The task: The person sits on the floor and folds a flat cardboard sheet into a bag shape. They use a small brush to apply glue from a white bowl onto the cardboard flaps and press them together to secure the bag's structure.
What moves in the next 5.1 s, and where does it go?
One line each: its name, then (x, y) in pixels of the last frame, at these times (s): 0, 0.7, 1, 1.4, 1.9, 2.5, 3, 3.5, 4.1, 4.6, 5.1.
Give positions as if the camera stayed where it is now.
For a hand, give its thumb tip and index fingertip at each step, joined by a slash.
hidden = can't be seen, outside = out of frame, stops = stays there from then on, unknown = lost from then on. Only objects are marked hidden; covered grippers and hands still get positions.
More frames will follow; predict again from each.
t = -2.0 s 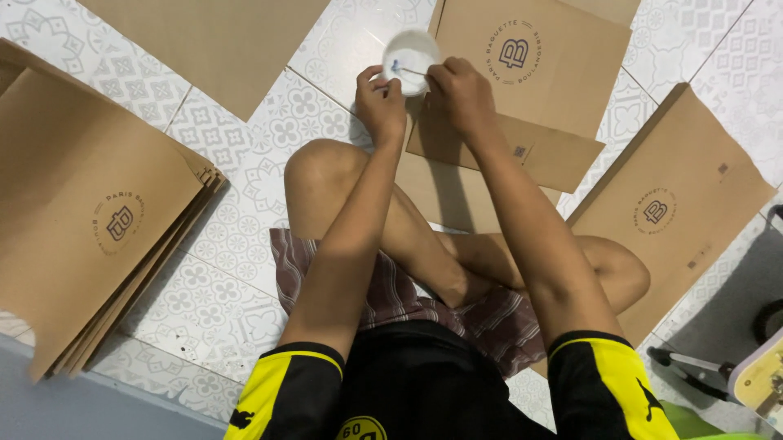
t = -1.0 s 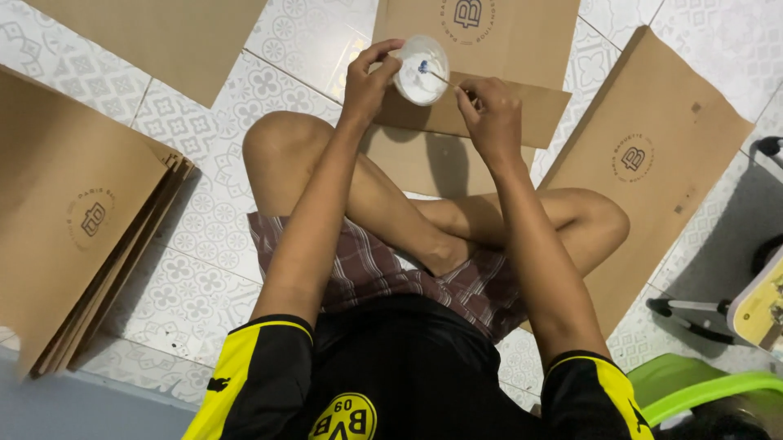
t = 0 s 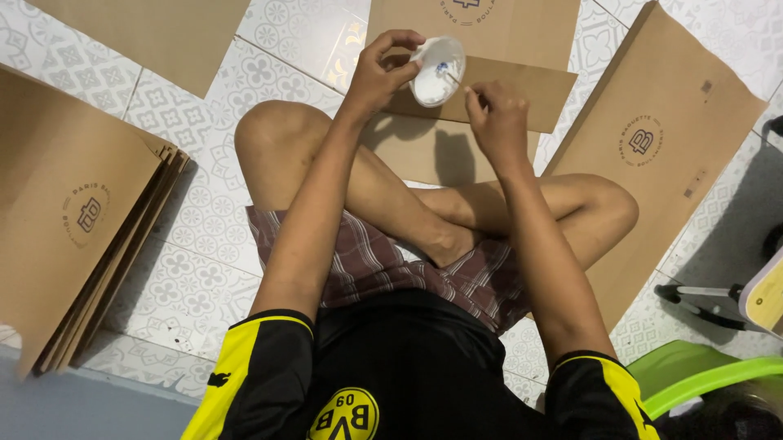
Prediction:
white glue bowl: (437, 71) (421, 48) (331, 36) (318, 42) (305, 42) stops
small glue brush: (455, 79) (452, 84) (480, 59) (467, 44) (496, 48) (503, 124) (516, 40) (496, 54) (501, 50) (490, 53) (503, 50)
brown cardboard bag sheet with logo: (473, 43) (473, 43) (473, 43) (473, 43) (480, 19) (498, 56) (495, 27) stops
left hand: (419, 63)/(422, 43) (399, 46)/(394, 23) (311, 48)/(298, 27) (305, 72)/(283, 46) (279, 56)/(264, 46) (431, 93)/(416, 39) (422, 98)/(398, 32) (422, 108)/(400, 33) stops
right hand: (469, 92)/(471, 94) (468, 94)/(464, 107) (492, 75)/(489, 82) (485, 52)/(485, 61) (512, 60)/(510, 68) (517, 129)/(518, 135) (528, 53)/(525, 55) (509, 66)/(506, 69) (510, 64)/(505, 71) (502, 66)/(499, 72) (511, 64)/(507, 72)

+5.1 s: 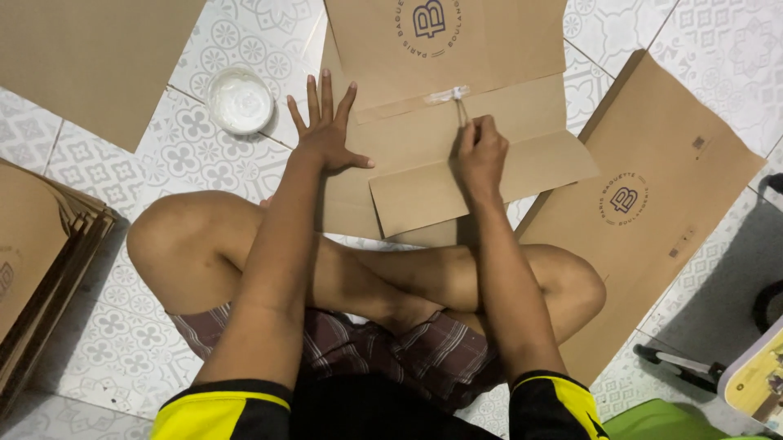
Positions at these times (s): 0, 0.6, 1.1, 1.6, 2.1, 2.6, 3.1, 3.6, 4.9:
small glue brush: (464, 110) (404, 124) (410, 121) (389, 127) (381, 125) (370, 133) (407, 120) (469, 110) (531, 89)
right hand: (473, 126)/(469, 133) (411, 139)/(415, 150) (421, 136)/(423, 145) (395, 144)/(397, 152) (390, 139)/(394, 147) (379, 148)/(385, 155) (417, 136)/(420, 145) (479, 125)/(478, 130) (539, 102)/(537, 112)

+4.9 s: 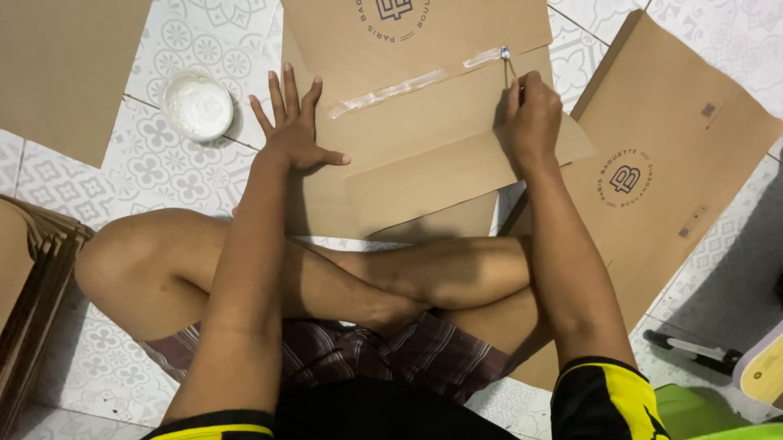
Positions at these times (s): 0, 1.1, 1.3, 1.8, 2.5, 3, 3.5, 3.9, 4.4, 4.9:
small glue brush: (510, 68) (529, 60) (522, 62) (547, 55) (556, 44) (511, 63) (539, 49) (556, 48) (550, 50) (541, 55)
right hand: (520, 82)/(518, 93) (539, 72)/(536, 80) (531, 76)/(531, 84) (556, 69)/(555, 75) (568, 58)/(565, 73) (520, 80)/(519, 84) (553, 65)/(550, 77) (565, 61)/(562, 70) (557, 66)/(557, 74) (551, 72)/(544, 78)

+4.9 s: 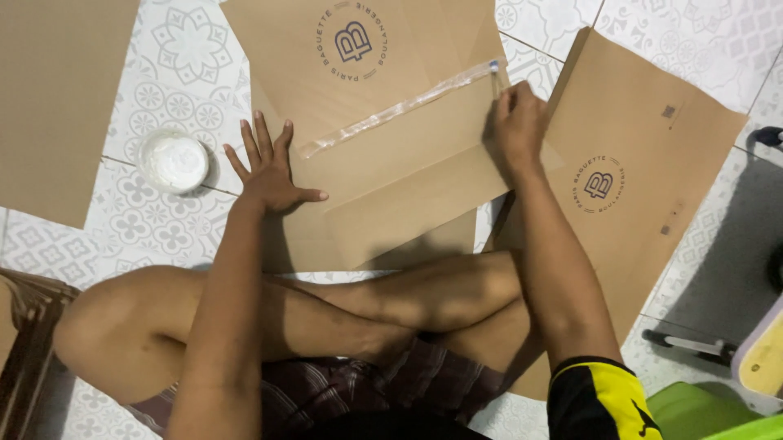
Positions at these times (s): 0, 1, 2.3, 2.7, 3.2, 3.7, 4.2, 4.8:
small glue brush: (498, 81) (450, 102) (348, 149) (353, 148) (312, 165) (300, 145) (235, 159) (193, 172)
left hand: (328, 201)/(287, 123) (327, 202)/(287, 121) (322, 202)/(286, 125) (320, 203)/(284, 125) (318, 200)/(278, 124) (316, 196)/(273, 117) (83, 274)/(97, 280) (91, 280)/(100, 275)
right hand: (510, 96)/(504, 101) (457, 119)/(458, 127) (351, 164)/(354, 171) (355, 165)/(357, 171) (310, 184)/(314, 191) (303, 177)/(310, 186) (234, 192)/(239, 194) (188, 191)/(199, 181)

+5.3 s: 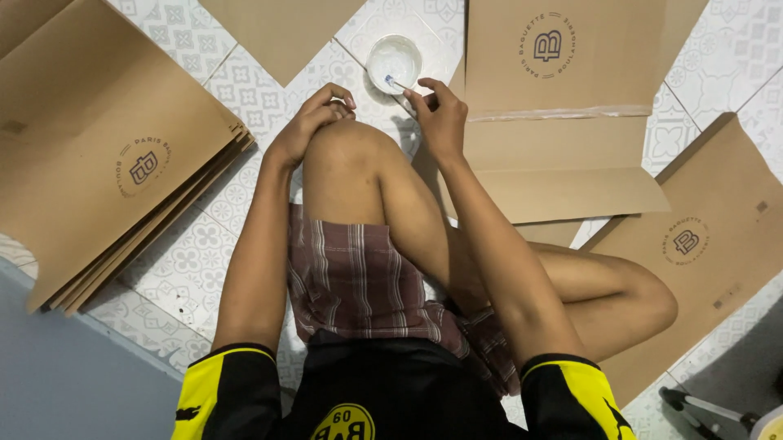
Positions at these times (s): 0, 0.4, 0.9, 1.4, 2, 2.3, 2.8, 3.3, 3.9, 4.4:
brown cardboard bag sheet with logo: (559, 98) (559, 98) (559, 98) (541, 135) (536, 140) (535, 143) (535, 143) (536, 128) (529, 108) (514, 107)
left hand: (337, 116)/(351, 110) (345, 115)/(357, 111) (343, 117)/(360, 108) (473, 155)/(480, 132) (525, 190)/(511, 192) (532, 180)/(519, 188) (524, 186)/(511, 198) (486, 161)/(485, 154) (457, 104)/(451, 91) (443, 108)/(423, 87)
right hand: (407, 93)/(416, 84) (480, 126)/(481, 117) (581, 226)/(568, 195) (557, 200)/(556, 195) (554, 200)/(556, 193) (555, 201)/(557, 194) (553, 202)/(555, 196) (566, 197)/(576, 193) (630, 171)/(638, 173) (595, 160)/(616, 157)

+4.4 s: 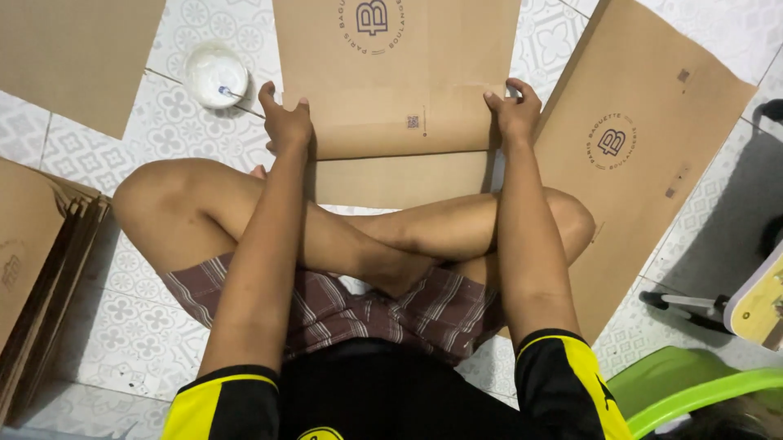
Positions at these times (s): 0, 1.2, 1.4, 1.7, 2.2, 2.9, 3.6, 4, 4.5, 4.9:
left hand: (299, 100)/(270, 86) (293, 99)/(288, 77) (288, 69)/(286, 53) (285, 66)/(286, 51) (290, 59)/(282, 54) (288, 60)/(281, 54) (284, 62)/(281, 53) (285, 63)/(282, 53) (286, 62)/(281, 53) (282, 65)/(293, 51)
right hand: (486, 93)/(508, 81) (500, 87)/(507, 82) (502, 79)/(510, 75) stops

